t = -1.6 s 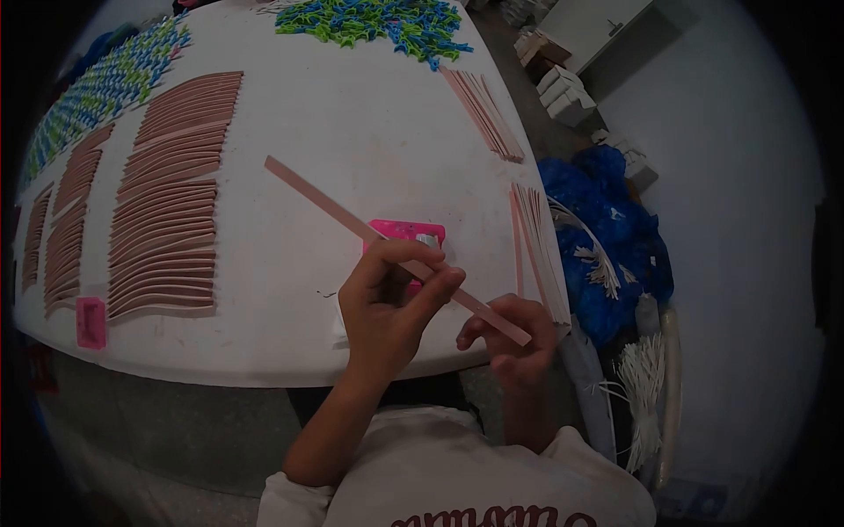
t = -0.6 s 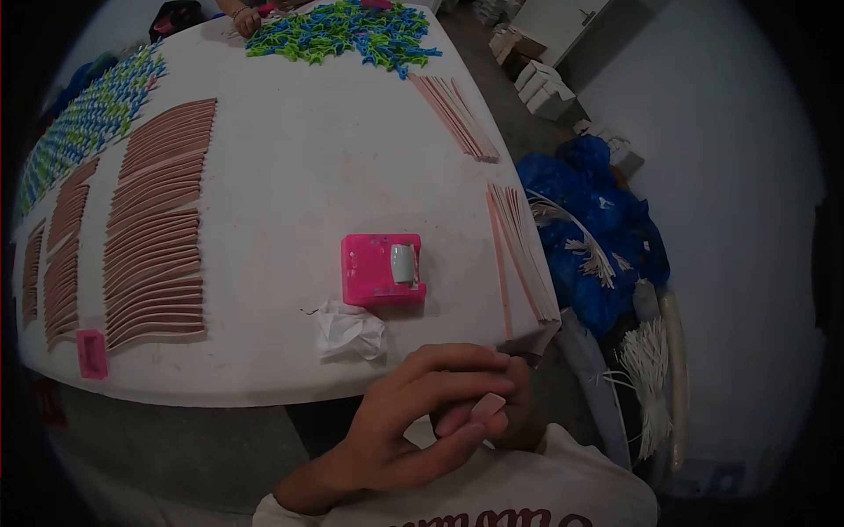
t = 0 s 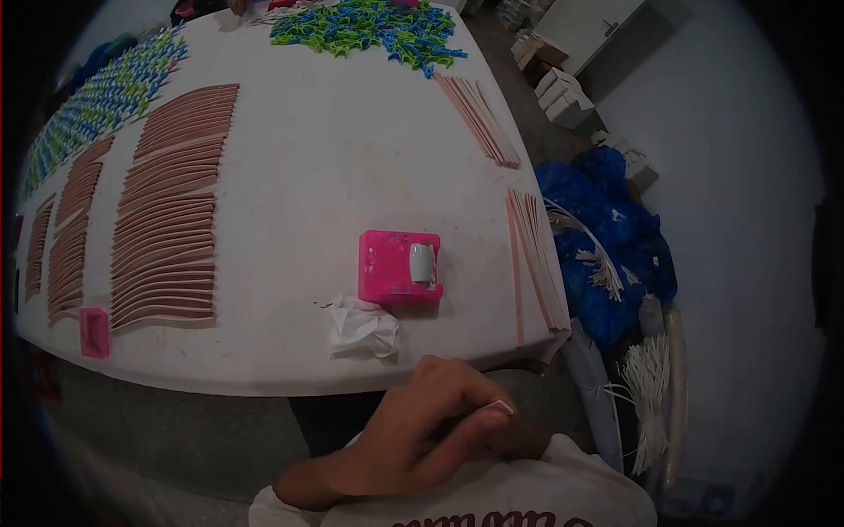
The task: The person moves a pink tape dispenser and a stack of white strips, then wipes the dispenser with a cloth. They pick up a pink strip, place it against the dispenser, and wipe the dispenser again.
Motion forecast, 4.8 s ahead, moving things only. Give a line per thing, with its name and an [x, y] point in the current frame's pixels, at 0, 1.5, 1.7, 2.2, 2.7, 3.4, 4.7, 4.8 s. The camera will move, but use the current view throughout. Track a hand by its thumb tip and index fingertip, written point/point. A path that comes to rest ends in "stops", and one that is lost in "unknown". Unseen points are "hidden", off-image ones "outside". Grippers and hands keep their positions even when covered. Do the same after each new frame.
pink strip: [498, 407] [491, 376] [490, 377] [490, 389] [446, 438] [444, 431] hidden hidden
left hand: [488, 416]/[498, 407] [467, 381]/[489, 384] [469, 379]/[488, 386] [478, 379]/[490, 405] [467, 376]/[481, 409] [456, 373]/[467, 346] [319, 370]/[324, 373] [341, 367]/[346, 371]
right hand: [424, 440]/[422, 415] [437, 415]/[448, 407] [433, 414]/[446, 405] [429, 417]/[438, 400] [440, 415]/[449, 404] [441, 411]/[433, 404] [203, 446]/[223, 440] [228, 440]/[251, 436]

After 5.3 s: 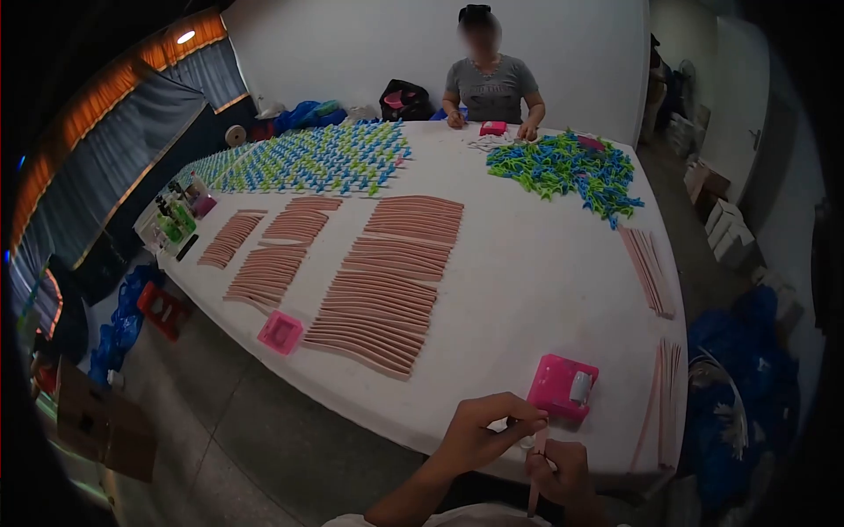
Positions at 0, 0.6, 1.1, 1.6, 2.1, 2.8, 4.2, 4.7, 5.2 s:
pink strip: [535, 481] [543, 477] [561, 473] [555, 479] [544, 488] [549, 471] [581, 461] [590, 456] [543, 457]
left hand: [534, 426]/[540, 413] [488, 375]/[500, 387] [480, 381]/[492, 397] [472, 390]/[479, 414] [550, 446]/[557, 424] [529, 411]/[543, 406] [566, 472]/[571, 451] [565, 483]/[575, 464] [528, 461]/[544, 439]
right hand: [533, 457]/[532, 467] [541, 461]/[542, 468] [563, 460]/[555, 471] [555, 462]/[548, 474] [544, 464]/[537, 473] [549, 459]/[540, 468] [596, 430]/[580, 426] [601, 425]/[584, 437] [623, 415]/[606, 428]

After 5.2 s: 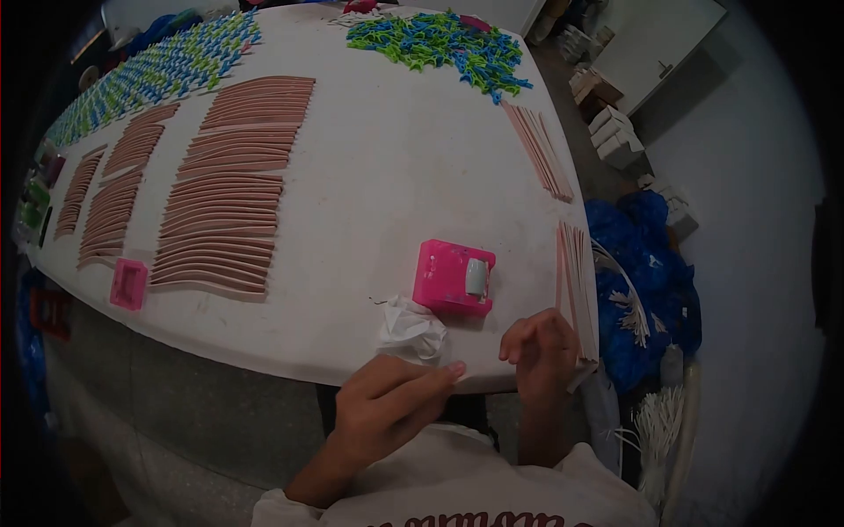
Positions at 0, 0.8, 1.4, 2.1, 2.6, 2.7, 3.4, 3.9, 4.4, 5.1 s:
pink strip: [456, 377] [355, 344] [367, 261] [341, 308] stops
white wiping cloth: [411, 331] [395, 333] [392, 331] [407, 357] [464, 351] [462, 347] [437, 399] [445, 416] [421, 398] [416, 375]
left hand: [442, 393]/[460, 366] [355, 365]/[347, 332] [371, 275]/[366, 255] [428, 362]/[428, 345] [451, 376]/[468, 360] [444, 372]/[462, 351] [456, 409]/[444, 389] [476, 404]/[455, 402] [443, 387]/[429, 379] [435, 356]/[415, 361]
right hand: [552, 317]/[532, 334] [425, 337]/[425, 322] [430, 337]/[436, 337] [511, 349]/[478, 320] [547, 399]/[448, 331] [552, 391]/[451, 338] [437, 416]/[443, 398] [452, 407]/[474, 386] [481, 407]/[472, 392] [457, 367]/[434, 374]

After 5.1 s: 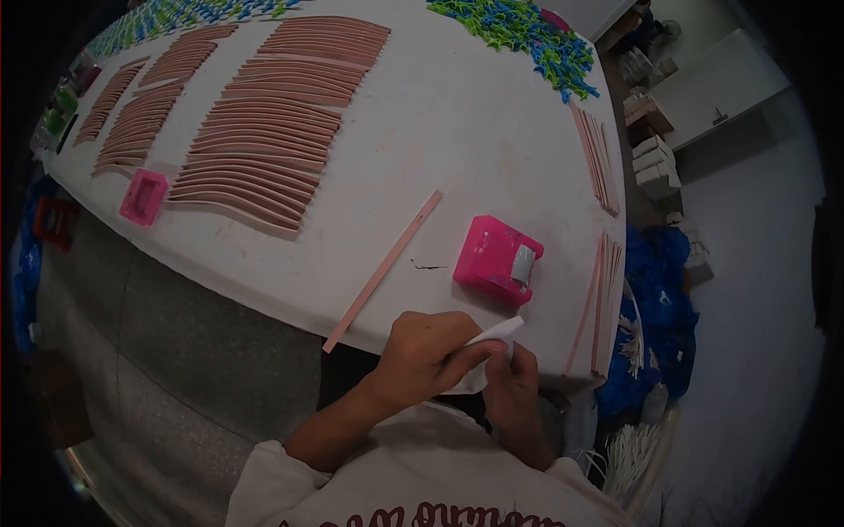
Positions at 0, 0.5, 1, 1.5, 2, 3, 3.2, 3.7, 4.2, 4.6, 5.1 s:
pink strip: [385, 267] [385, 267] [385, 267] [385, 267] [385, 267] [385, 267] [385, 267] [385, 267] [388, 264] [441, 264] [506, 352]
white wiping cloth: [485, 353] [442, 349] [443, 336] [461, 410] [505, 371] [518, 367] [508, 363] [475, 320] [459, 316] stops
left hand: [495, 336]/[466, 337] [445, 275]/[422, 299] [437, 268]/[421, 283] [464, 396]/[492, 379] [487, 370]/[485, 357] [501, 380]/[509, 361] [490, 372]/[499, 348] [446, 338]/[458, 321] [319, 343]/[318, 349] [347, 349]/[346, 340] [353, 370]/[350, 359]
right hand: [503, 352]/[473, 354] [465, 384]/[444, 370] [470, 379]/[451, 373] [467, 384]/[465, 368] [483, 362]/[493, 349] [519, 357]/[510, 353] [502, 358]/[506, 350] [453, 366]/[465, 337] [475, 343]/[480, 324] [434, 361]/[408, 347] [605, 337]/[565, 324]

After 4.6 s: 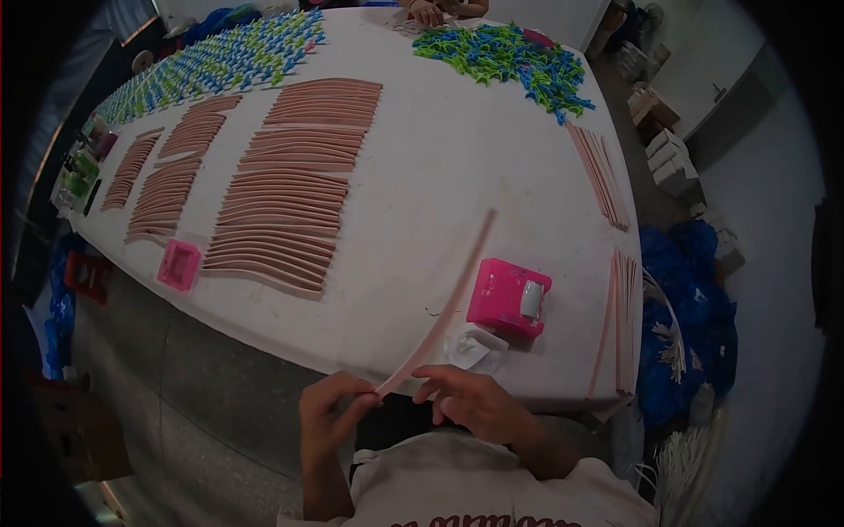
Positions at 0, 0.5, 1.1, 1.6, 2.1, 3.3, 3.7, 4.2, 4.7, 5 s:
pink strip: [448, 311] [502, 386] [497, 393] [494, 391] [491, 394] [504, 383] [496, 369] [484, 324] [503, 298] [566, 301]
left hand: [369, 392]/[368, 385] [376, 410]/[372, 401] [369, 398]/[359, 385] [366, 389]/[351, 373] [362, 382]/[355, 369] [366, 369]/[364, 357] [366, 372]/[359, 356] [359, 316]/[356, 304] [437, 244]/[444, 240] [478, 255]/[482, 256]
right hand: [441, 399]/[420, 388] [592, 367]/[552, 359] [577, 401]/[583, 387] [582, 400]/[585, 382] [589, 404]/[586, 382] [636, 353]/[624, 335] [625, 341]/[626, 325] [601, 332]/[606, 321] [613, 312]/[616, 297] [649, 330]/[652, 322]

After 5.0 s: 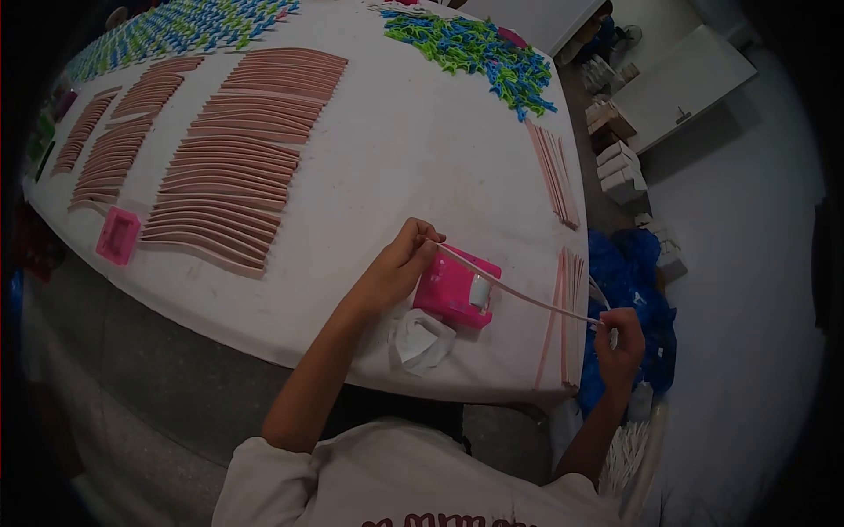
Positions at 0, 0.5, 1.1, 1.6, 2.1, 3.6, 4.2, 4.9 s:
pink strip: [517, 292] [511, 285] [483, 295] [552, 398] [520, 382] hidden hidden hidden
white wiping cloth: [422, 343] [422, 343] [422, 343] [422, 343] [423, 325] [437, 266] [440, 279] [441, 302]
left hand: [432, 240]/[436, 241] [432, 249]/[434, 252] [390, 280]/[392, 270] [423, 417]/[436, 402] [392, 324]/[404, 302] [442, 272]/[443, 260] [437, 284]/[445, 265] [432, 306]/[444, 291]
right hand: [601, 325]/[605, 317] [600, 321]/[601, 312] [580, 321]/[579, 310] [653, 360]/[663, 348] [522, 319]/[528, 290] [464, 338]/[509, 266] stops

